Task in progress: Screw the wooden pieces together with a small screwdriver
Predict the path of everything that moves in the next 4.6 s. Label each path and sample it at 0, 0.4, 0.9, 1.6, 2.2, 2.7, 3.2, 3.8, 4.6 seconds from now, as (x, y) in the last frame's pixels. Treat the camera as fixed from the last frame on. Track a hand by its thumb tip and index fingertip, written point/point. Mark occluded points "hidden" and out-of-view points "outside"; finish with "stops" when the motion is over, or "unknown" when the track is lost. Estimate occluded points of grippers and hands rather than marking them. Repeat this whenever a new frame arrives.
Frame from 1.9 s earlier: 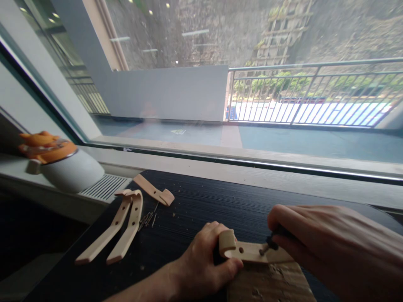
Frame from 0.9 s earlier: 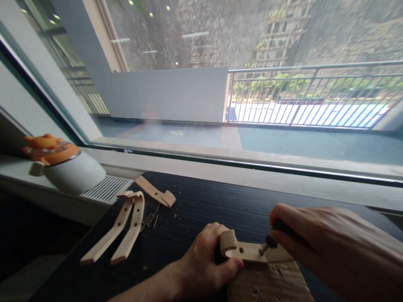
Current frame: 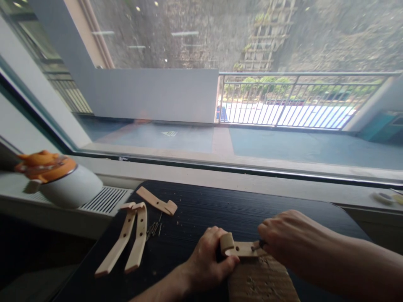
small black-handled screwdriver: (263, 242) (263, 247) (261, 242) (258, 245) (263, 245) (260, 239) (260, 244) (286, 239) (300, 242)
left hand: (233, 259)/(231, 247) (233, 261)/(232, 248) (233, 259)/(231, 248) (233, 260)/(232, 248) (234, 260)/(232, 248) (234, 260)/(232, 246) (234, 260)/(232, 247) (234, 261)/(232, 248) (239, 269)/(235, 244)
right hand: (281, 243)/(280, 259) (275, 243)/(266, 248) (272, 241)/(275, 256) (267, 247)/(266, 255) (278, 244)/(267, 246) (271, 236)/(271, 246) (270, 245)/(267, 250) (284, 224)/(301, 248) (286, 243)/(281, 240)

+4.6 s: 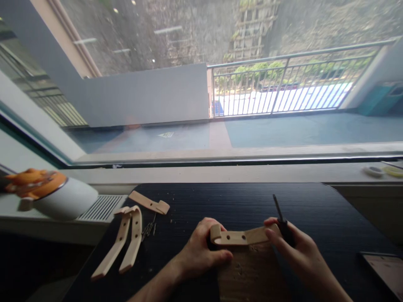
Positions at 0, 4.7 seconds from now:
left hand: (228, 258)/(224, 235) (229, 241)/(232, 242)

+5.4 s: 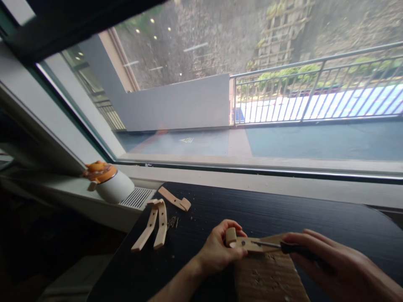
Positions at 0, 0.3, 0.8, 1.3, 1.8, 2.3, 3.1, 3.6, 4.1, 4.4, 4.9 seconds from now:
small black-handled screwdriver: (285, 247) (262, 238) (252, 236) (241, 238) (240, 239) (242, 238) (242, 237) (241, 237) (238, 236) stops
left hand: (248, 255)/(243, 233) (247, 253)/(245, 244) (245, 251)/(245, 247) (246, 251)/(243, 247) (245, 257)/(242, 245) (245, 256)/(237, 252) (244, 250)/(241, 248) stops
right hand: (292, 257)/(280, 246) (274, 239)/(271, 251) (268, 233)/(263, 246) (254, 231)/(250, 247) (249, 228)/(245, 240) (251, 229)/(255, 243) (250, 230)/(250, 243) (250, 229)/(246, 239) (250, 233)/(244, 242) (248, 225)/(245, 234) (249, 227)/(244, 237)

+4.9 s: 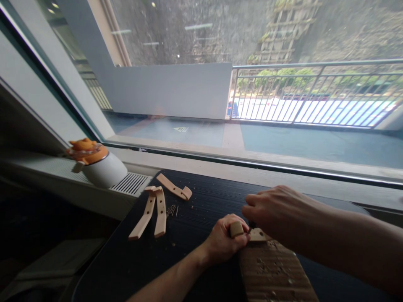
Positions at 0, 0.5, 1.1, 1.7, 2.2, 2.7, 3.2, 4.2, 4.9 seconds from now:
left hand: (249, 238)/(246, 237) (249, 239)/(248, 236) (249, 238)/(248, 236) (249, 237)/(249, 234) (249, 237)/(247, 236) (248, 237)/(248, 236) (249, 238)/(249, 235) (248, 237)/(249, 236) (252, 248)/(251, 228)
right hand: (265, 219)/(259, 229) (267, 224)/(262, 228) (266, 218)/(262, 223) (269, 216)/(264, 222) (270, 218)/(263, 228) (268, 223)/(260, 229) (265, 217)/(264, 226) (266, 220)/(265, 227) (275, 220)/(270, 229)

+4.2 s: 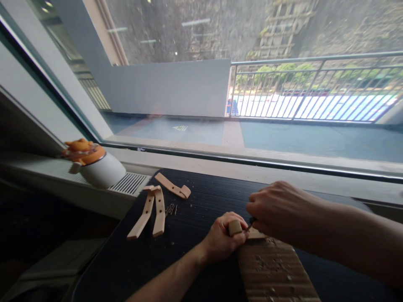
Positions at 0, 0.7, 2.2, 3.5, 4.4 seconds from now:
small black-handled screwdriver: (252, 221) (255, 222) (266, 213) (270, 207) (269, 211)
wooden hook with two holes: (257, 234) (259, 233) (270, 229) stops
left hand: (247, 235)/(247, 234) (251, 246)/(250, 225) (264, 232)/(257, 212) (261, 228)/(261, 226) (262, 228)/(261, 227)
right hand: (265, 218)/(263, 225) (274, 218)/(268, 227) (271, 212)/(269, 215) (276, 208)/(277, 211) (281, 213)/(272, 213)

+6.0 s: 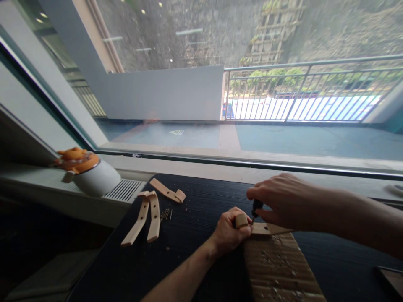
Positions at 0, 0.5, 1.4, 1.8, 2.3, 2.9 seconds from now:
small black-handled screwdriver: (257, 206) (256, 208) (262, 211) (260, 212) (262, 217) (261, 216)
left hand: (252, 228)/(251, 227) (253, 230)/(251, 226) (258, 241)/(254, 232) stops
right hand: (263, 206)/(264, 210) (264, 205)/(263, 213) (269, 211)/(271, 218) (265, 213)/(269, 219) (276, 215)/(269, 223) (274, 215)/(267, 222)

